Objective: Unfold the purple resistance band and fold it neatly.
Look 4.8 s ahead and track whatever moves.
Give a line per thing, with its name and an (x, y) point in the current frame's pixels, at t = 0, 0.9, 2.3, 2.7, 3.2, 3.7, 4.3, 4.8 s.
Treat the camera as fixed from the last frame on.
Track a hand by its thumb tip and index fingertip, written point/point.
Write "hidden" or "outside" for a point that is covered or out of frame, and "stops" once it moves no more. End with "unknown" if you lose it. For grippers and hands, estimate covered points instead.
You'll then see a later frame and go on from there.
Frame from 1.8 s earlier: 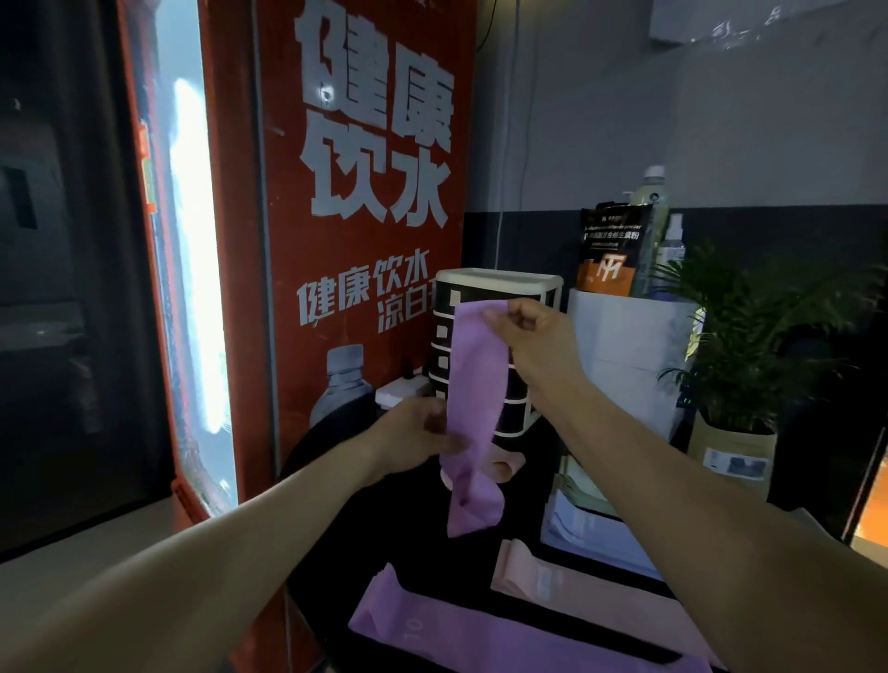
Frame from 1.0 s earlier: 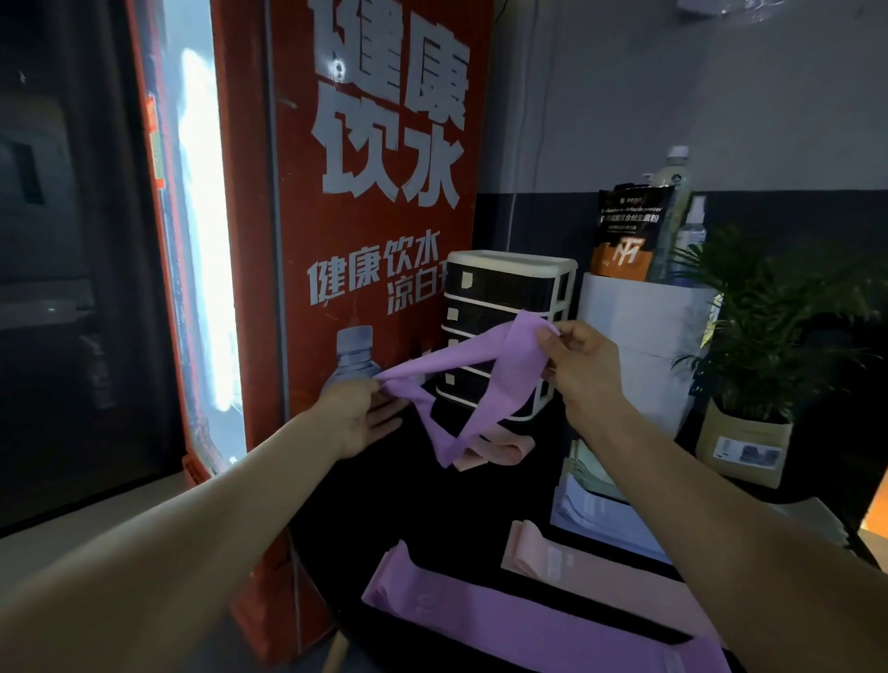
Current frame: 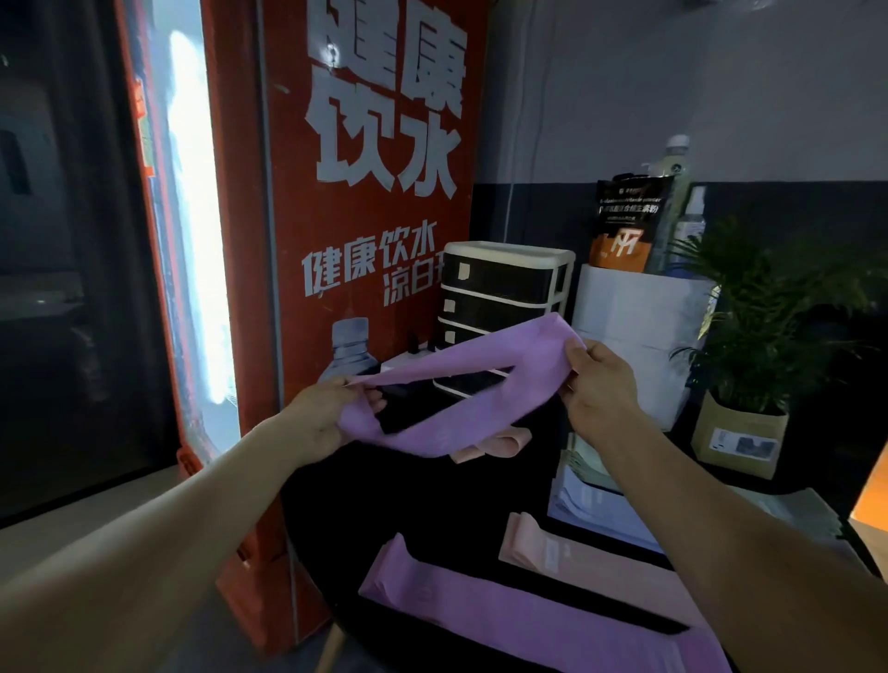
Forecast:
purple resistance band: (472, 402) (464, 439) (505, 435) (509, 413) (533, 498) (534, 613) stops
left hand: (367, 390)/(378, 381) (457, 359)/(461, 362) (528, 440)/(526, 414) (454, 446)/(438, 439) (398, 462)/(402, 453) (401, 524)/(395, 533) (397, 556)/(384, 543) (435, 512)/(417, 502)
right hand: (567, 341)/(558, 341) (490, 354)/(488, 352) (547, 357)/(552, 361) (643, 350)/(638, 352) (704, 507)/(729, 525) (728, 626)/(735, 612) (714, 651)/(724, 654) (663, 585)/(679, 566)

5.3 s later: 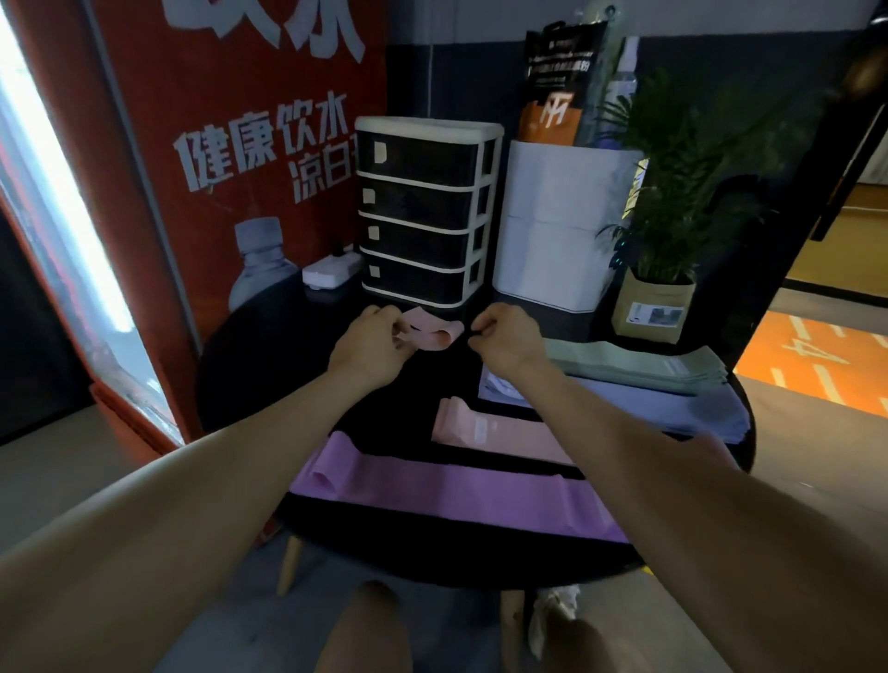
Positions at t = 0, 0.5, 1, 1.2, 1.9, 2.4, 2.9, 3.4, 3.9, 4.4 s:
pink resistance band: (429, 330) (421, 329) (408, 303) (403, 288) (419, 273) (469, 277) (490, 270) (511, 234) (508, 254) (553, 265)
left hand: (410, 339)/(405, 328) (404, 343)/(402, 322) (379, 293)/(385, 294) (375, 274)/(381, 277) (381, 251)/(390, 267) (437, 236)/(452, 265) (485, 164)/(497, 174) (488, 137)/(506, 143) (532, 154)/(545, 131) (562, 126)/(568, 118)
right hand: (481, 337)/(476, 330) (450, 328)/(450, 314) (441, 288)/(444, 290) (448, 280)/(452, 268) (492, 254)/(475, 243) (504, 196)/(491, 184) (528, 185)/(514, 164) (536, 171)/(531, 147) (555, 138)/(544, 138) (547, 197)/(546, 166)

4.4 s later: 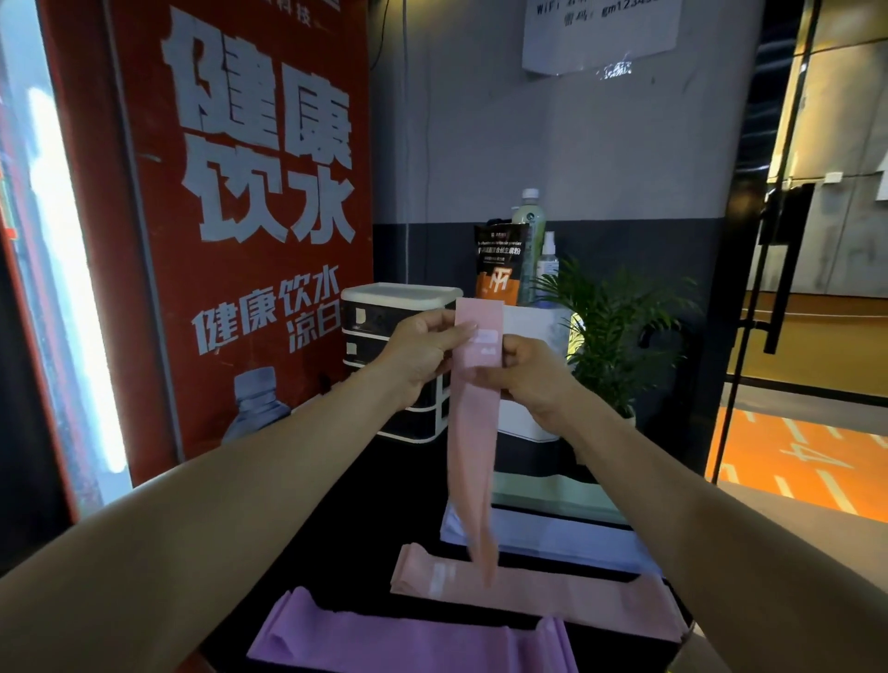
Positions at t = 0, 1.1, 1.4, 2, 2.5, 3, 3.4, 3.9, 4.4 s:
pink resistance band: (475, 430) (512, 479) (529, 531) (529, 588) (495, 586) (500, 588) hidden hidden hidden
stack of purple resistance bands: (413, 644) (413, 644) (413, 644) (413, 644) (413, 644) (413, 644) (413, 644) (455, 649) (420, 644)
left hand: (473, 328)/(477, 321) (412, 428)/(406, 408) (401, 486)/(412, 484) (402, 563)/(406, 567) (400, 561)/(403, 540) (411, 550)/(422, 543) (468, 656)/(480, 637) (455, 652)/(461, 625) (393, 667)/(417, 627)
right hand: (467, 377)/(466, 354) (577, 527)/(587, 518) (667, 551)/(652, 546) (666, 577)/(663, 561) (587, 596)/(576, 586) (587, 585)/(575, 575) (538, 642)/(527, 631) (571, 654)/(554, 657) (482, 667)/(470, 636)

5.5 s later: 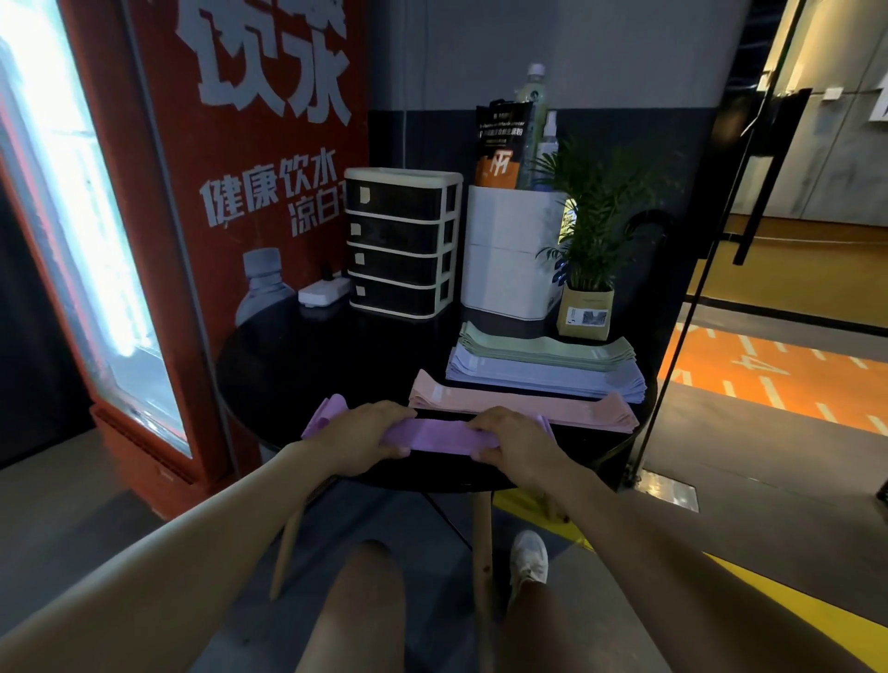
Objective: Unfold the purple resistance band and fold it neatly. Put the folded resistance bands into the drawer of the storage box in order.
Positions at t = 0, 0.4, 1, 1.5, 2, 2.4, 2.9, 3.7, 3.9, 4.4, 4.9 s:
dark translucent drawer with large label: (394, 198) (394, 198) (394, 198) (394, 198) (394, 198) (394, 198) (386, 201) (364, 202) stops
left hand: (408, 448)/(415, 407) (403, 442)/(412, 407) (398, 340)/(399, 324) (384, 290)/(386, 285) (338, 199)/(344, 201) (335, 194)/(337, 194) (359, 200)/(353, 193) (331, 199)/(332, 189) (324, 201)/(327, 189) (323, 245)/(331, 244) (342, 396)/(339, 395)
right hand: (473, 449)/(467, 416) (467, 447)/(460, 415) (447, 346)/(450, 332) (426, 299)/(433, 293) (409, 214)/(421, 218) (415, 203)/(423, 201) (417, 207)/(436, 207) (396, 213)/(414, 214) (392, 217)/(410, 217) (406, 273)/(426, 274) (393, 409)/(407, 410)

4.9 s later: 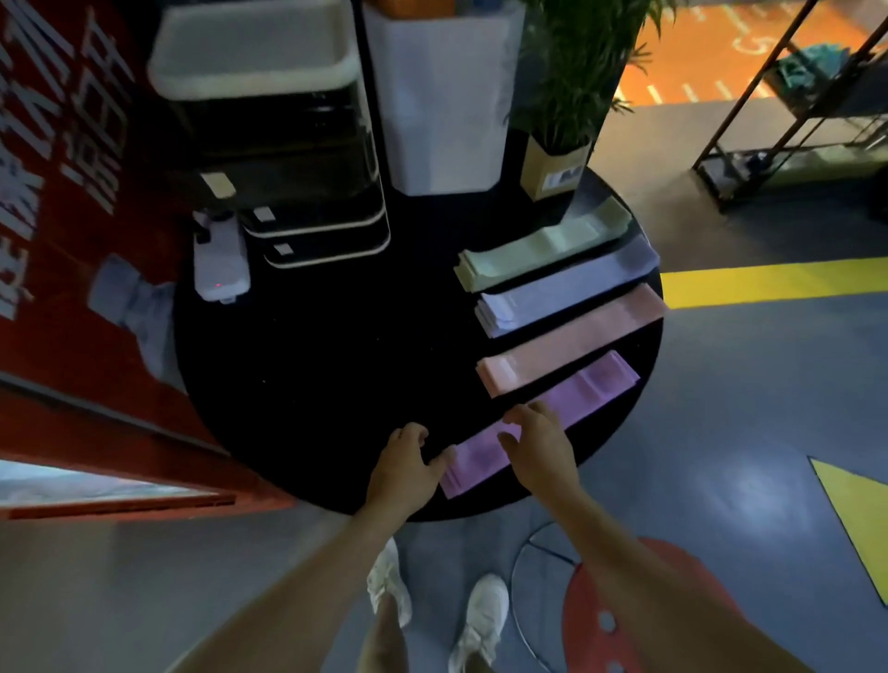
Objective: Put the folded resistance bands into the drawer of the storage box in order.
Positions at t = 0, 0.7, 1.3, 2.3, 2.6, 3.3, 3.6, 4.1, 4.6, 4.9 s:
stack of purple resistance bands: (544, 416) (539, 425) (486, 423) (502, 416) (504, 418) (284, 112) (196, 49) (196, 80) (161, 23) (161, 23)
dark translucent drawer with large label: (277, 160) (277, 160) (277, 160) (277, 160) (277, 160) (277, 160) (277, 160) (277, 160) (265, 162) (266, 132)
left hand: (452, 445)/(423, 428) (444, 466)/(441, 463) (414, 426)/(410, 426) (452, 433)/(437, 414) (455, 436)/(449, 420) (244, 164)/(234, 143) (196, 111)/(184, 93) (207, 144)/(200, 124) (196, 185)/(150, 147) (188, 141)/(154, 112)
right hand: (505, 428)/(507, 414) (516, 452)/(506, 436) (407, 460)/(419, 436) (541, 416)/(555, 411) (542, 422)/(554, 424) (384, 160)/(404, 174) (317, 118)/(328, 126) (313, 120)/(333, 117) (328, 165)/(360, 118) (332, 136)/(361, 103)

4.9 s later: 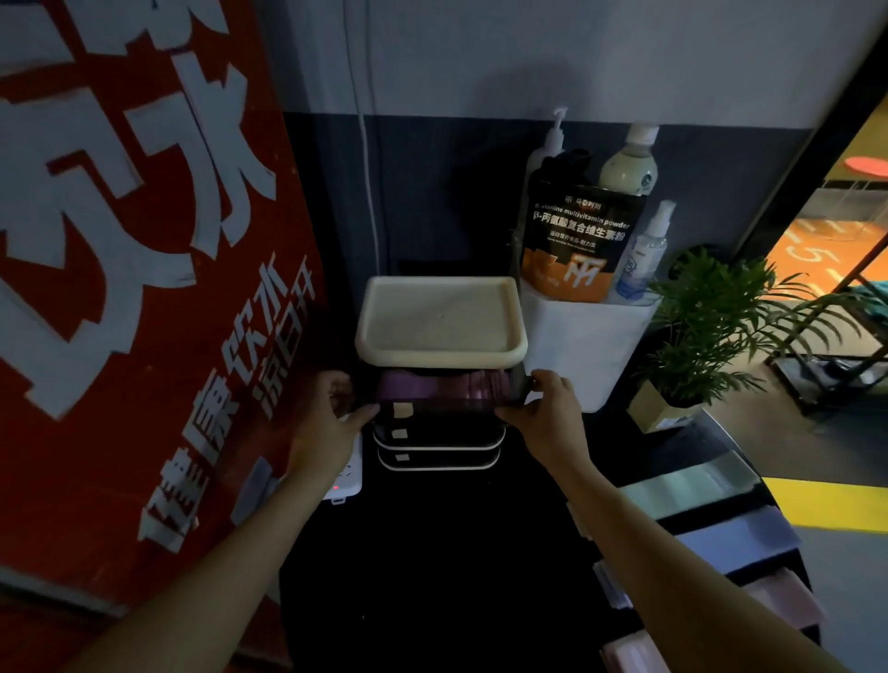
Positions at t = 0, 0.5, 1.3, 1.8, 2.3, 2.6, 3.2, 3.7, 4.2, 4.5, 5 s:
stack of pink resistance bands: (763, 604) (763, 604) (763, 604) (763, 604) (763, 604) (763, 604) (763, 604) (734, 640) (677, 671) outside (659, 668)
dark translucent drawer with large label: (441, 400) (437, 378) stops
dark translucent drawer with small label: (438, 433) (438, 433) (441, 416) (439, 440) (438, 453) stops
left hand: (376, 404)/(354, 377) (379, 386)/(362, 361) (398, 424)/(376, 388) (387, 456)/(366, 423) (384, 482)/(359, 445) (389, 518)/(363, 481) (583, 629)/(561, 601) (613, 663)/(593, 635) outside outside/(546, 672) (603, 638)/(601, 641)
right hand: (497, 409)/(524, 379) (492, 383)/(512, 360) (486, 417)/(498, 382) (484, 463)/(510, 434) (488, 484)/(514, 454) (517, 508)/(541, 479) (691, 634)/(693, 612) (719, 664)/(704, 645) outside/(639, 657) outside/(587, 663) (640, 650)/(645, 664)

